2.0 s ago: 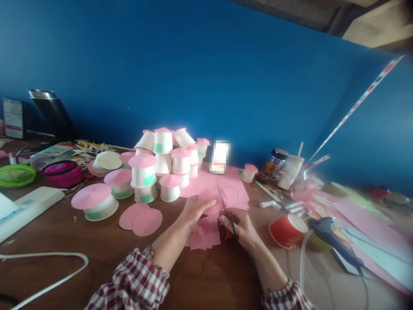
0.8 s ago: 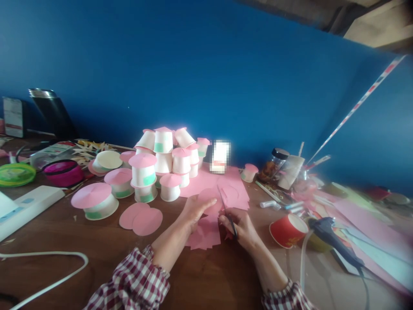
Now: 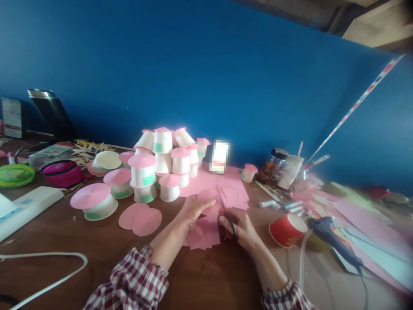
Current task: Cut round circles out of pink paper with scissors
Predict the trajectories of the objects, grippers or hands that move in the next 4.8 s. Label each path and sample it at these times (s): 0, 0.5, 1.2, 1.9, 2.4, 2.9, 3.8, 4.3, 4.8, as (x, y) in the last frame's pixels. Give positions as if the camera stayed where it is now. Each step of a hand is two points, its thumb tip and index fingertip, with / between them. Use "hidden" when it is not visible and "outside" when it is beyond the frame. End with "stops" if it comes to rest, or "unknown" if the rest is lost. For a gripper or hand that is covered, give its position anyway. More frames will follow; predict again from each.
dark-handled scissors: (226, 214) (226, 214) (227, 214) (227, 215) (227, 216) (226, 215) (229, 205) (228, 203) (242, 203)
pink paper cut into a circle: (208, 201) (209, 201) (209, 201) (208, 201) (207, 202) (207, 202) (205, 220) (147, 219) (137, 215)
left hand: (217, 199)/(214, 199) (216, 199)/(213, 199) (217, 199)/(211, 198) (216, 200)/(212, 199) (215, 201)/(212, 200) (214, 201)/(207, 197) (204, 223)/(207, 211) (139, 221)/(142, 207) (163, 222)/(168, 213)
right hand: (220, 218)/(219, 220) (219, 217)/(219, 221) (220, 218)/(220, 223) (220, 219)/(220, 223) (220, 219)/(220, 224) (220, 219)/(224, 228) (230, 212)/(234, 208) (227, 215)/(230, 201) (249, 200)/(240, 195)

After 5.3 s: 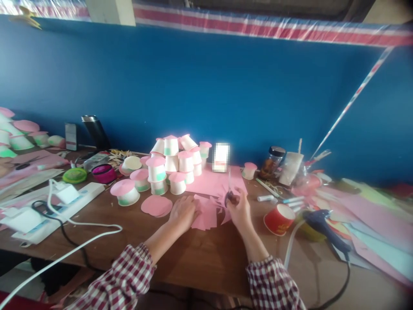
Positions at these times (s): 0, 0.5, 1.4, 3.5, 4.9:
square pink paper sheet: (205, 214) (204, 212) (209, 194) hidden (213, 189)
left hand: (199, 211)/(198, 205) (200, 210)/(198, 206) (208, 197)/(202, 203) unknown

